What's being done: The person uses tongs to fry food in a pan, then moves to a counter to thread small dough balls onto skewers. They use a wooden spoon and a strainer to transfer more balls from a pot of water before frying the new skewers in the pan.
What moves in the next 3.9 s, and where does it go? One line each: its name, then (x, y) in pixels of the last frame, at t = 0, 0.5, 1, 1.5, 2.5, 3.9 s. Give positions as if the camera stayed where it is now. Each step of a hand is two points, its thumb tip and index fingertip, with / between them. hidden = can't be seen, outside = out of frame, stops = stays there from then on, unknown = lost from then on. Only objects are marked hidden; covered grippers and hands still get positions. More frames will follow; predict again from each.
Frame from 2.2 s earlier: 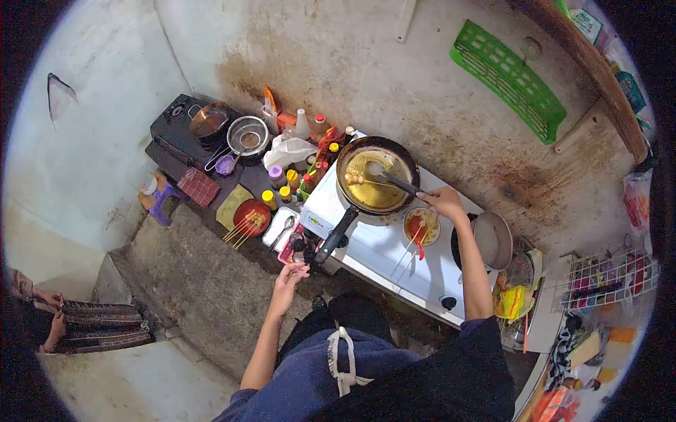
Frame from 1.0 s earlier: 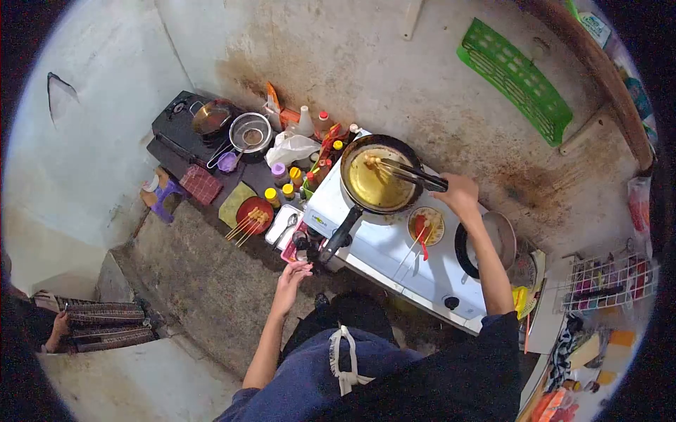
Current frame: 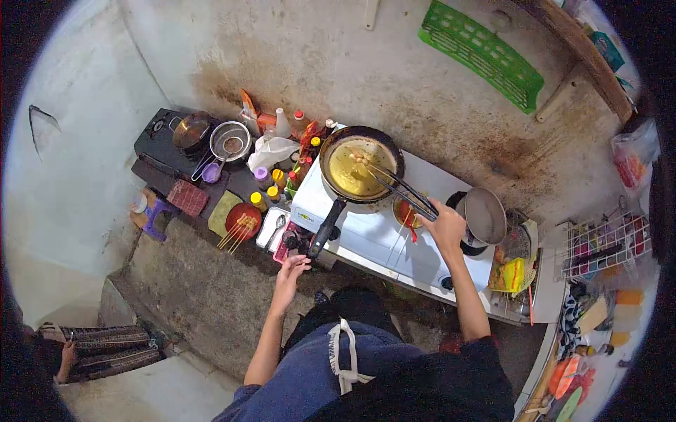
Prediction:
black and metal tongs: (402, 190) (389, 183) (391, 184) (379, 176) (374, 175) (372, 174)
skewer of browned dough balls: (377, 169) (371, 175) (365, 175) (355, 170) stops
right hand: (421, 216)/(432, 198) (412, 204)/(419, 187) (412, 205)/(421, 190) (399, 198)/(407, 181) (397, 195)/(405, 184) (396, 194)/(398, 175)

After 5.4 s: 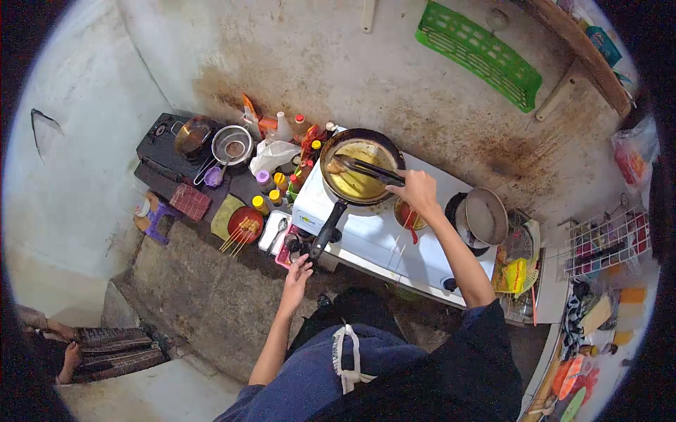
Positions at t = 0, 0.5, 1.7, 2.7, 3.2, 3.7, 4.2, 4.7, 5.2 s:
black and metal tongs: (371, 170) (374, 175) (380, 166) (401, 177) (511, 235) (548, 307) (533, 310) (541, 305) (523, 304)
skewer of browned dough balls: (355, 172) (355, 172) (356, 172) (376, 174) (477, 213) (532, 300) (518, 298) stops
left hand: (309, 269)/(307, 255) (310, 270)/(307, 254) (309, 271)/(306, 256) (317, 267)/(314, 249) (428, 293)/(431, 282) (501, 333)/(504, 326) (503, 342)/(507, 334) (496, 344)/(500, 336) (493, 346)/(495, 338)
right hand: (390, 190)/(398, 175) (395, 194)/(400, 178) (401, 187)/(407, 172) (423, 197)/(434, 182) (529, 273)/(533, 262) (552, 326)/(555, 323) (537, 327)/(542, 325) (539, 326)/(545, 325) (518, 316)/(532, 314)

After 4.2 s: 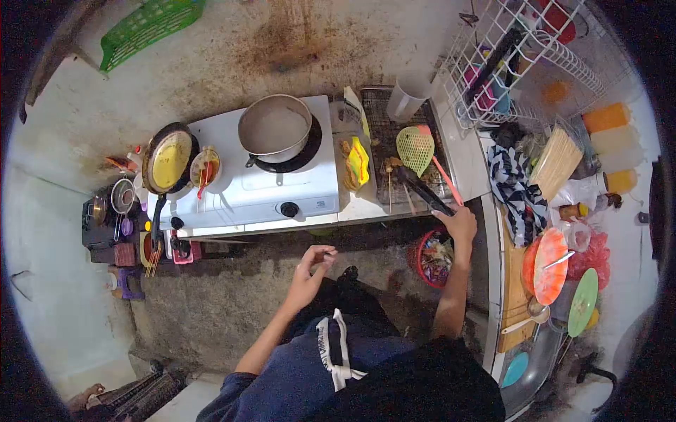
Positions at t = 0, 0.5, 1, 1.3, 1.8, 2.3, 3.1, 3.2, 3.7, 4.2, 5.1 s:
black and metal tongs: (425, 192) (433, 180) (420, 188) (421, 186) (417, 182) stops
left hand: (328, 264)/(331, 250) (316, 269)/(318, 256) (312, 272)/(313, 261) (307, 271)/(309, 261) (298, 245)/(302, 236) (363, 209)/(376, 201) (582, 318)/(590, 314) (582, 307)/(590, 304) (586, 296)/(588, 294) stops
right hand: (436, 214)/(451, 207) (438, 212)/(458, 204) (415, 206)/(441, 195) (416, 206)/(443, 195) (396, 211)/(397, 206) (374, 191)/(392, 174) (587, 325)/(593, 318) (585, 318)/(591, 310) (582, 312)/(590, 304) (585, 314)/(588, 307) (579, 309)/(582, 303)

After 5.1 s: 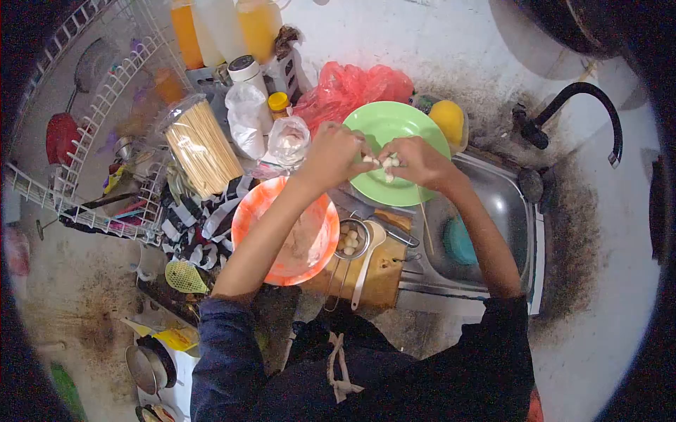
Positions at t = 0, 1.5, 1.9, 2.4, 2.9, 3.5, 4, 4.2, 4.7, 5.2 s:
small white dough ball: (392, 161) (142, 387) (137, 384) hidden hidden hidden hidden hidden hidden hidden
small white dough ball: (369, 159) outside (159, 419) (148, 413) (142, 387) hidden hidden hidden hidden hidden
small white dough ball: hidden outside outside hidden hidden (156, 416) (144, 380) hidden hidden hidden
small white dough ball: hidden outside outside hidden hidden (162, 419) (168, 419) (164, 421) outside (142, 392)
small white dough ball: hidden outside outside hidden hidden (167, 418) (173, 419) (169, 421) outside outside
left hand: (372, 167)/(368, 156) outside outside/(158, 416) (157, 417)/(154, 407) (163, 417)/(161, 409) (156, 419)/(148, 406) (163, 421)/(154, 408) outside/(150, 410) outside/(149, 417) outside/(155, 421)
right hand: (391, 172)/(386, 160) (141, 389)/(140, 384) (138, 385)/(134, 382) (148, 412)/(144, 410) (142, 389)/(140, 384) (154, 415)/(150, 412) (143, 382)/(141, 377) (145, 406)/(143, 403) outside (143, 390)/(141, 388)

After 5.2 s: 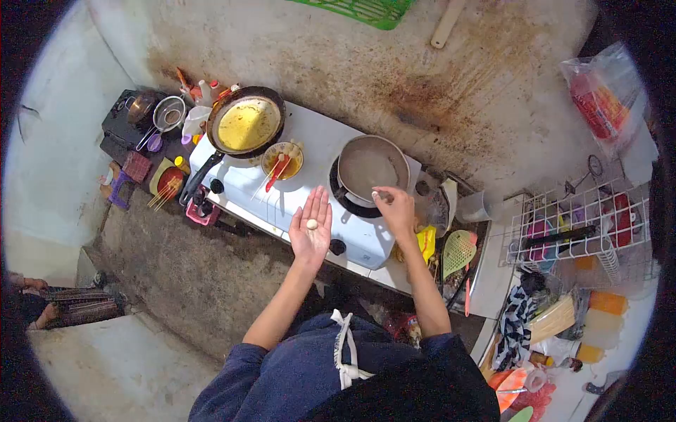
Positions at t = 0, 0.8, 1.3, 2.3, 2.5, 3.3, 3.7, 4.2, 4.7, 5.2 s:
small white dough ball: (312, 224) (335, 222) (394, 194) hidden hidden hidden hidden hidden hidden hidden
small white dough ball: hidden hidden hidden hidden outside outside (513, 377) (424, 242) (400, 191) hidden
left hand: (301, 207)/(314, 188) (306, 210)/(327, 191) (311, 217)/(326, 199) outside outside outside (438, 388)/(446, 382) (343, 309)/(351, 300) (335, 289)/(343, 279) (362, 234)/(373, 219)
right hand: (377, 197)/(377, 189) (340, 230)/(340, 214) (394, 202)/(397, 196) outside outside outside (512, 383)/(518, 373) (425, 249)/(429, 235) (402, 194)/(407, 188) (368, 257)/(371, 227)

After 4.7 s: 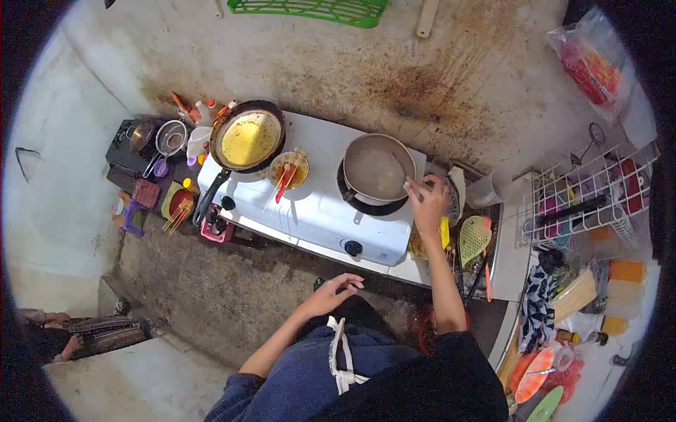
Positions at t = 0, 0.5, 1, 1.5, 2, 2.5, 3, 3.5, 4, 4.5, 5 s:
skewer of pale dough balls: (280, 181) (280, 181) (280, 181) (280, 181) (275, 180) (235, 163) (237, 167) (231, 165) (231, 157) stops
left hand: (354, 290)/(361, 279) (373, 233)/(383, 217) (392, 256)/(398, 249) (264, 225)/(260, 216) (262, 205)/(266, 203) (235, 200)/(242, 196) (238, 198)/(245, 194) (223, 214)/(234, 218) (193, 237)/(203, 237) (186, 231)/(196, 231) (184, 239)/(194, 243)
right hand: (409, 188)/(414, 182) (382, 255)/(381, 225) (403, 250)/(404, 219) (309, 242)/(310, 228) (271, 198)/(277, 191) (235, 202)/(238, 195) (240, 193)/(248, 192) (238, 187)/(240, 186) (250, 175)/(250, 172) (243, 168)/(244, 167) (239, 167)/(242, 166)

